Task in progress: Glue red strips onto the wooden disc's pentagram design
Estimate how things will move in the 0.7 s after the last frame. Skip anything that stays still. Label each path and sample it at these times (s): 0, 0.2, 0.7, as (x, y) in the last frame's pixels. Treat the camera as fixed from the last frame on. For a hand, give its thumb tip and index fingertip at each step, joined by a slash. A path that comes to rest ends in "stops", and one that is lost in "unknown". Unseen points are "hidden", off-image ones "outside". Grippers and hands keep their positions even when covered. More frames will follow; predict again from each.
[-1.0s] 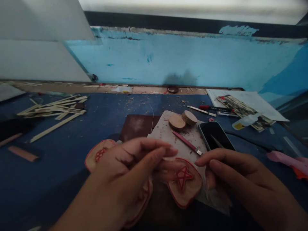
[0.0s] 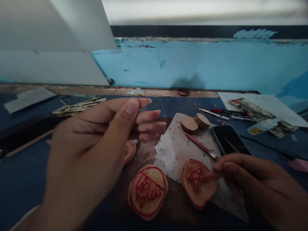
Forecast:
small thin red strip: (208, 176) (210, 173) (202, 161)
left hand: (156, 107)/(159, 111) (186, 129)/(179, 130) (203, 163)/(206, 167)
right hand: (218, 167)/(213, 175) (213, 172)/(214, 179) (217, 164)/(210, 162)

